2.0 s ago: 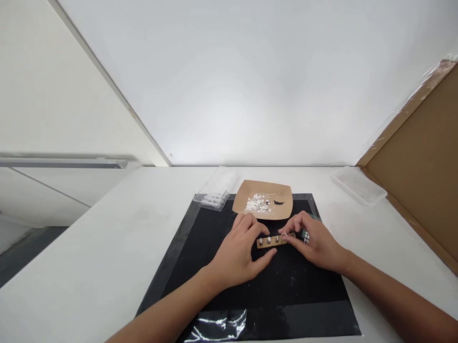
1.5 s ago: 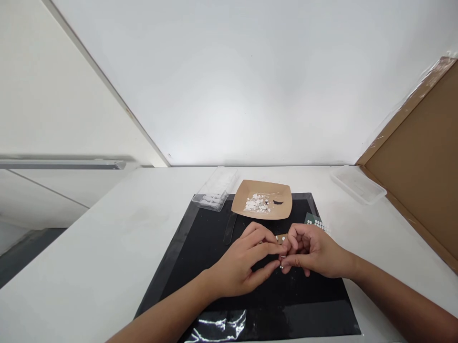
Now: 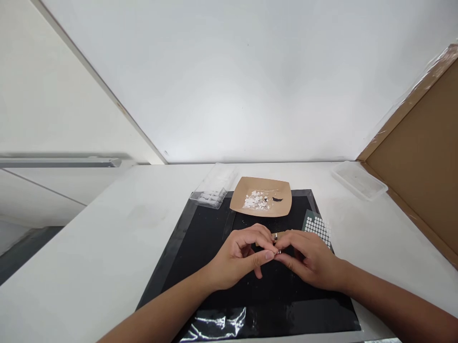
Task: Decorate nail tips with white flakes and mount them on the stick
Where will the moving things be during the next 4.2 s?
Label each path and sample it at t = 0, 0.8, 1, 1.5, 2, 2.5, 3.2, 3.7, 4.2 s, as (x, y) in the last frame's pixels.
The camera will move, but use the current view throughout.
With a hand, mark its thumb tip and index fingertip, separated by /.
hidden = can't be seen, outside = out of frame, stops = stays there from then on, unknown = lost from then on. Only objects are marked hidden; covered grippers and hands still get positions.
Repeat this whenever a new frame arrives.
nail tip on small metal stand: (278, 252) (280, 247) (280, 247) (280, 244) (280, 244) (278, 240) (281, 241) (281, 244) (281, 245)
left hand: (273, 256)/(278, 254) (274, 253)/(281, 251) (274, 252)/(281, 248) (273, 247)/(279, 244) (270, 245)/(279, 244) (270, 244)/(277, 242) (270, 248)/(279, 241) (271, 250)/(279, 249) (272, 247)/(281, 252)
right hand: (277, 260)/(275, 256) (285, 250)/(277, 244) (286, 250)/(277, 245) (284, 249)/(279, 243) (284, 247)/(280, 242) (285, 246)/(281, 243) (285, 244)/(283, 241) (283, 248)/(280, 247) (281, 249)/(280, 249)

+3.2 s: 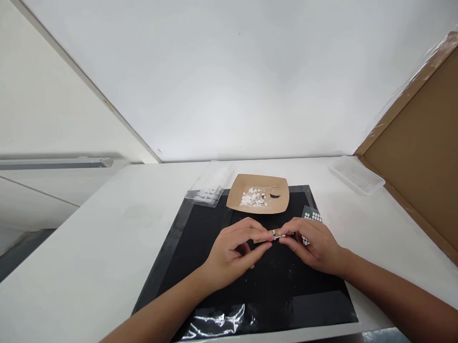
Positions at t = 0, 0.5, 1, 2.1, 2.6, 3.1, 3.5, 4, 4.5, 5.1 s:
left hand: (267, 246)/(275, 238) (268, 247)/(276, 246) (269, 245)/(278, 249) (266, 231)/(266, 236) (249, 218)/(247, 237) (251, 221)/(243, 243) (235, 208)/(236, 219) (240, 207)/(238, 213) (237, 203)/(239, 205) (242, 207)/(240, 209)

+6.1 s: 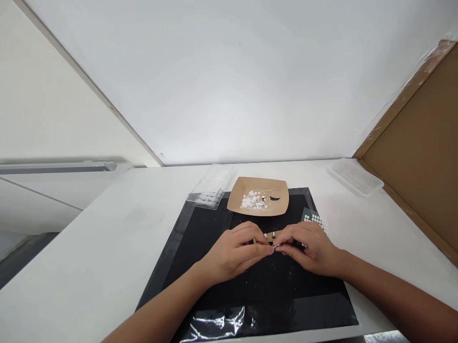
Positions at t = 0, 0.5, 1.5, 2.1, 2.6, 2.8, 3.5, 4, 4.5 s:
nail tip on small metal stand: (276, 248) (275, 248) (273, 248) (273, 248) (274, 246) (274, 244) (275, 243) (277, 246) (283, 228)
left hand: (264, 251)/(274, 253) (270, 257)/(271, 259) (267, 252)/(269, 245) (269, 254)/(271, 247) (267, 248)/(272, 246) (268, 247)/(273, 247) (271, 248)/(274, 247) (273, 251)/(275, 250) (267, 244)/(266, 234)
right hand: (278, 249)/(276, 247) (278, 251)/(277, 253) (281, 246)/(275, 248) (280, 246)/(275, 247) (279, 254)/(281, 257) (279, 253)/(282, 256) (278, 252)/(280, 256) (277, 248)/(277, 245) (286, 226)/(280, 225)

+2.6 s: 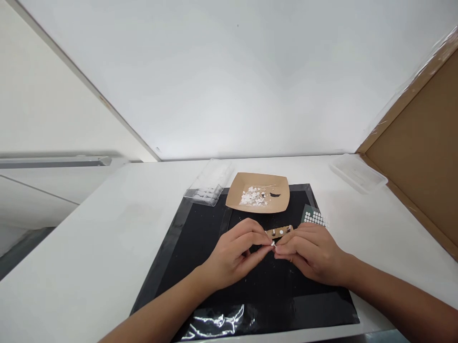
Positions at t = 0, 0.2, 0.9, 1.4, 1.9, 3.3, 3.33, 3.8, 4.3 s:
nail tip on small metal stand: (273, 245) (274, 243) (275, 242) (276, 245) (282, 225) (280, 230) stops
left hand: (267, 247)/(271, 246) (267, 247)/(273, 247) (270, 248)/(274, 246) (273, 250)/(275, 250) (266, 242)/(266, 232) (264, 240)/(263, 236) stops
right hand: (278, 255)/(281, 257) (279, 253)/(282, 257) (278, 251)/(279, 255) (277, 247)/(277, 245) (286, 224)/(280, 223) (285, 232)/(279, 228) (286, 232)/(279, 229) (280, 234)/(284, 230) (284, 231)/(286, 226)

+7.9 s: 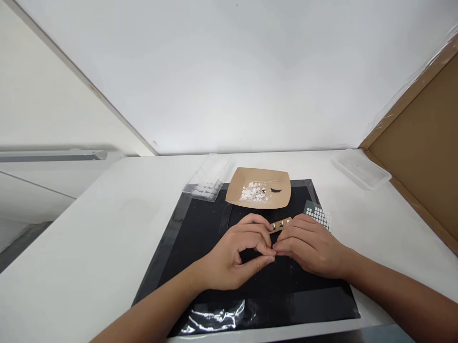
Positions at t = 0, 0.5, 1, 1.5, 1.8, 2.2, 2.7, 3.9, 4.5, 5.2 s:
nail tip on small metal stand: (276, 253) (274, 253) (275, 250) (275, 248) (277, 242) (277, 248) (274, 244) (274, 236) (287, 213) (289, 209)
left hand: (275, 258)/(273, 264) (272, 254)/(273, 258) (269, 250)/(274, 252) (269, 247)/(271, 249) (267, 244)/(269, 247) (268, 247)/(268, 253) (271, 248)/(269, 251) (263, 247)/(268, 252) (241, 211)/(243, 216) (244, 201)/(241, 206)
right hand: (279, 251)/(278, 252) (289, 249)/(278, 252) (289, 246)/(278, 248) (287, 244)/(280, 247) (284, 238)/(282, 241) (279, 247)/(281, 250) (273, 243)/(278, 251) (274, 238)/(277, 246) (289, 213)/(289, 217) (291, 210)/(290, 213)

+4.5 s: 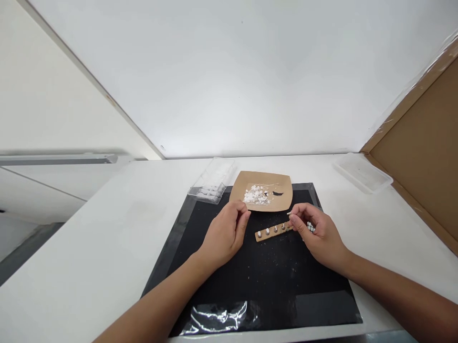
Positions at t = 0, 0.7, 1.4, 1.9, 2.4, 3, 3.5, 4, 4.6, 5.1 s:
left hand: (245, 212)/(246, 218) (247, 203)/(244, 208) (244, 201)/(249, 199) (240, 200)/(242, 195) (259, 225)/(256, 220) (265, 240)/(263, 233) stops
right hand: (291, 215)/(291, 219) (293, 212)/(292, 215) (290, 214)/(291, 217) (290, 215)/(291, 218) (291, 216)/(290, 219) (289, 224)/(290, 226) (289, 225)/(290, 224) (289, 225)/(290, 226) (284, 231)/(283, 224) (281, 227)/(282, 228)

